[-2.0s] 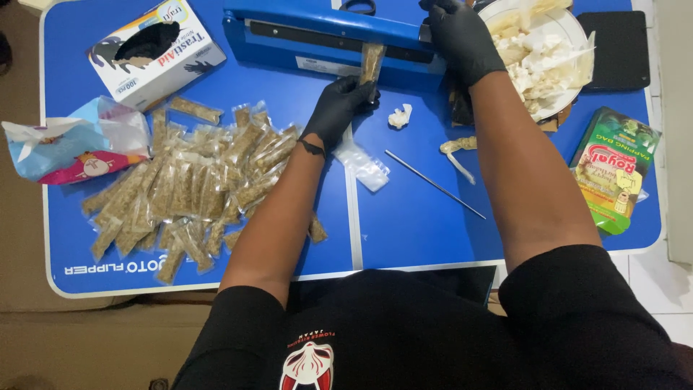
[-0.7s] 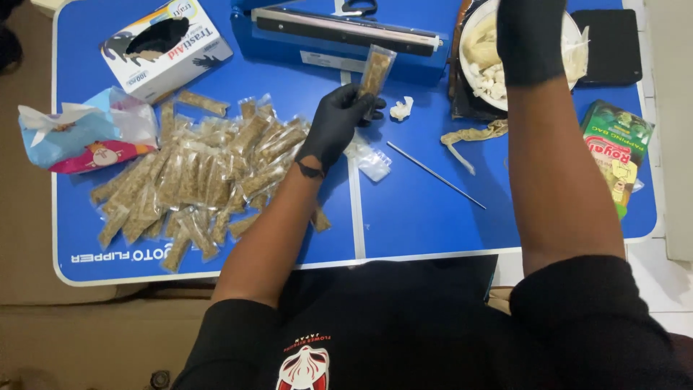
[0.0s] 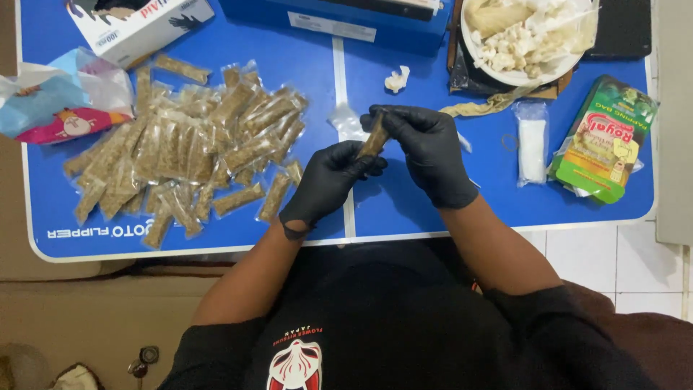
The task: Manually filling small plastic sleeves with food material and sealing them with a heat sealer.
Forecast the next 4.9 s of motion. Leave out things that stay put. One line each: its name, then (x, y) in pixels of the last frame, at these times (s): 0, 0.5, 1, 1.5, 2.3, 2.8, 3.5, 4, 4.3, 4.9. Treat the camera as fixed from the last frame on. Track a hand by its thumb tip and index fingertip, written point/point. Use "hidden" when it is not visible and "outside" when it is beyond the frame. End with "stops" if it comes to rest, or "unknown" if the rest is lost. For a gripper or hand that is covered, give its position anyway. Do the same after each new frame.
filled clear plastic sleeve: (374, 139) (368, 147) (290, 132) hidden hidden hidden hidden hidden hidden hidden
piping bag with brown filling: (487, 106) (487, 106) (487, 106) (487, 106) (472, 107) (396, 155) (390, 122) (393, 118) (374, 130) (373, 130)
left hand: (379, 154)/(383, 152) (366, 171)/(370, 161) (295, 142)/(291, 129) (252, 127)/(231, 99) (273, 122)/(251, 99) (397, 138)/(409, 138) (382, 80)/(403, 70) (380, 68)/(404, 64) (361, 64)/(389, 67) (357, 58)/(385, 60)
right hand: (381, 111)/(377, 105) (370, 113)/(371, 112) (396, 111)/(396, 109) (447, 112)/(455, 100) (471, 118)/(479, 100) (415, 162)/(414, 154) (385, 175)/(374, 149) (394, 170)/(377, 164) (386, 188)/(376, 196) (386, 173)/(378, 186)

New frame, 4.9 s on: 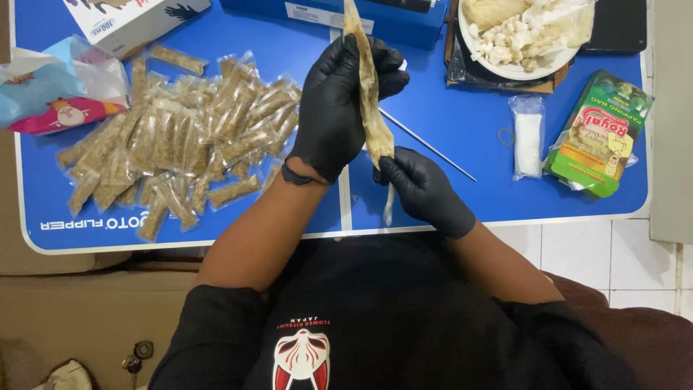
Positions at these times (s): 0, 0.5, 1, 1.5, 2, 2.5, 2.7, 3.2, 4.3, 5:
piping bag with brown filling: (370, 108) (384, 97) (395, 101) (432, 99) (444, 98) (446, 108) (446, 106) (436, 112) (432, 113) (445, 100)
left hand: (355, 45)/(383, 47) (371, 52)/(405, 43) (374, 54)/(421, 44) (400, 104)/(406, 63) (421, 130)/(430, 116) (420, 136)/(428, 135) (413, 148)/(423, 139) (402, 169)/(406, 165) (411, 165)/(406, 167) (412, 176)/(408, 178)
right hand: (383, 164)/(375, 177) (377, 146)/(373, 150) (384, 146)/(373, 149) (414, 117)/(402, 104) (433, 95)/(423, 85) (433, 106)/(417, 108) (441, 109)/(421, 123) (430, 106)/(413, 128) (418, 113)/(405, 135) (435, 91)/(419, 117)

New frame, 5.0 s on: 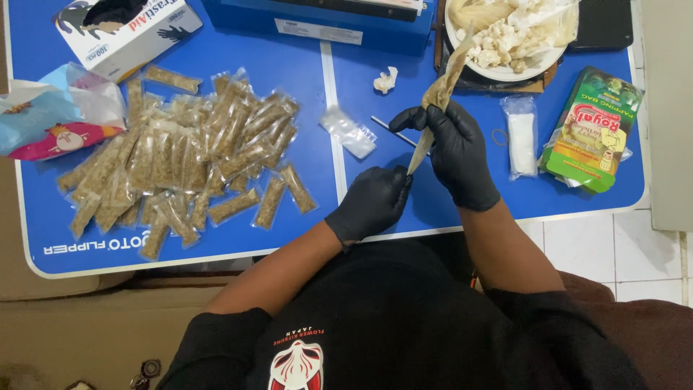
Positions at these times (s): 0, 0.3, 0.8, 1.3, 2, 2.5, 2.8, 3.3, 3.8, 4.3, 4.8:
piping bag with brown filling: (435, 106) (442, 100) (442, 104) (445, 122) (407, 128) (417, 120) (436, 111) (465, 95) (490, 95) stops
left hand: (408, 182)/(405, 184) (410, 183)/(408, 185) (410, 183)/(403, 185) (409, 179)/(412, 150) (389, 113)/(398, 93) (392, 108)/(402, 82) (387, 111)/(401, 83) (383, 120)/(388, 92) (377, 123)/(383, 98) (373, 124)/(379, 100) (372, 123)/(376, 98)
right hand: (424, 99)/(411, 125) (432, 96)/(416, 120) (433, 97)/(412, 119) (434, 124)/(433, 133) (406, 130)/(390, 130) (418, 122)/(405, 111) (435, 107)/(423, 94) (466, 82)/(456, 70) (496, 72)/(504, 59) (501, 71)/(509, 62) (506, 72)/(509, 62)

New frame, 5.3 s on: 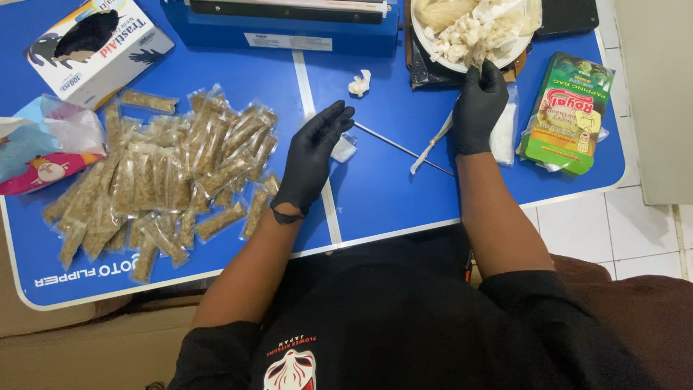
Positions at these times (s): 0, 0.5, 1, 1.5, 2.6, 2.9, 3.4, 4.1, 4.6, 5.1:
empty clear plastic sleeve: hidden hidden (322, 134) (324, 137) (319, 139) (319, 139) (308, 106) (318, 124) (321, 107) (334, 103)
left hand: (341, 127)/(343, 103) (317, 139)/(320, 131) (336, 165)/(340, 147) (329, 154)/(326, 156) (304, 111)/(305, 111) (311, 114)/(311, 118) (273, 90)/(279, 101) (289, 112)/(281, 94) (332, 143)/(328, 114) (332, 153)/(334, 120)
right hand: (474, 69)/(472, 57) (447, 79)/(455, 69) (351, 164)/(342, 150) (346, 153)/(343, 151) (341, 155)/(345, 159) (344, 158)/(346, 160) (344, 162)/(343, 154) (346, 120)/(342, 117) (341, 126)/(337, 123) (339, 129)/(336, 127)

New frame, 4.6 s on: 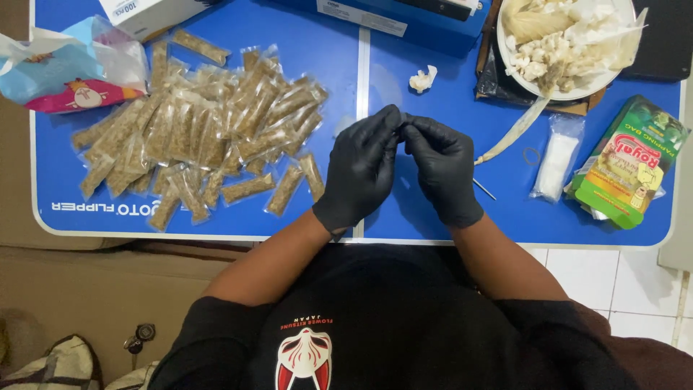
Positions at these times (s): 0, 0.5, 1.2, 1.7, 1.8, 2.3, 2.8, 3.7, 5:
empty clear plastic sleeve: (392, 100) (410, 100) (399, 116) (394, 125) (392, 124) (388, 123) (389, 143) (392, 156) (361, 129)
thin metal rod: (476, 183) (476, 183) (476, 183) (476, 183) (476, 183) (476, 183) (476, 183) (476, 183) (424, 123)
left hand: (394, 141)/(402, 110) (392, 151)/(407, 119) (395, 143)/(399, 130) (386, 143)/(391, 145) (386, 144)/(390, 147) (386, 142)/(387, 148) (395, 154)/(405, 134) (394, 160)/(400, 158) (367, 129)/(367, 130)
right hand: (406, 124)/(401, 120) (407, 128)/(404, 125) (403, 132)/(401, 139) (393, 141)/(396, 140) (390, 144)/(392, 141) (392, 143)/(391, 145) (403, 138)/(397, 142) (399, 158)/(396, 164) (428, 126)/(423, 121)

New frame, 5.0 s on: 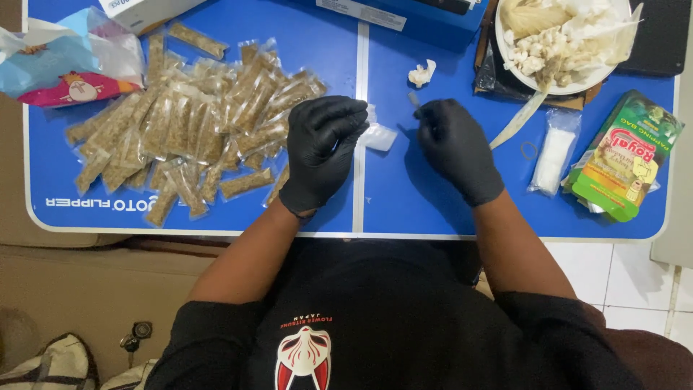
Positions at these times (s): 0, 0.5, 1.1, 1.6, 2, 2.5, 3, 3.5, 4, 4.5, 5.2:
piping bag with brown filling: (532, 107) (532, 107) (532, 107) (532, 107) (532, 107) (532, 107) (532, 107) (532, 107) (532, 107) (532, 103) (499, 133)
empty clear plastic sleeve: (361, 121) (364, 120) (369, 121) (381, 131) (374, 133) (382, 134) (376, 131) (379, 124) (380, 123) (372, 120) (387, 128)
thin metal rod: (424, 114) (513, 96) (496, 101) (440, 128) (449, 124) (465, 130) (527, 99) (438, 127) (457, 127) stops
left hand: (366, 121)/(367, 122) (364, 123)/(364, 117) (369, 125)/(371, 120) (377, 126)/(381, 130) (375, 124)/(378, 130) (389, 131)/(393, 121) (377, 130)/(381, 124) (373, 128)/(374, 117) (373, 126)/(375, 115) (360, 128)/(363, 115) (381, 132)/(384, 123)
right hand: (427, 120)/(421, 114) (573, 81)/(566, 75) (544, 91)/(538, 85) (420, 123)/(427, 125) (426, 120)/(437, 123) (406, 132)/(422, 135) (480, 101)/(481, 99) (422, 133)/(436, 108) (436, 116)/(452, 101) (534, 84)/(544, 105) (507, 119)/(494, 123)

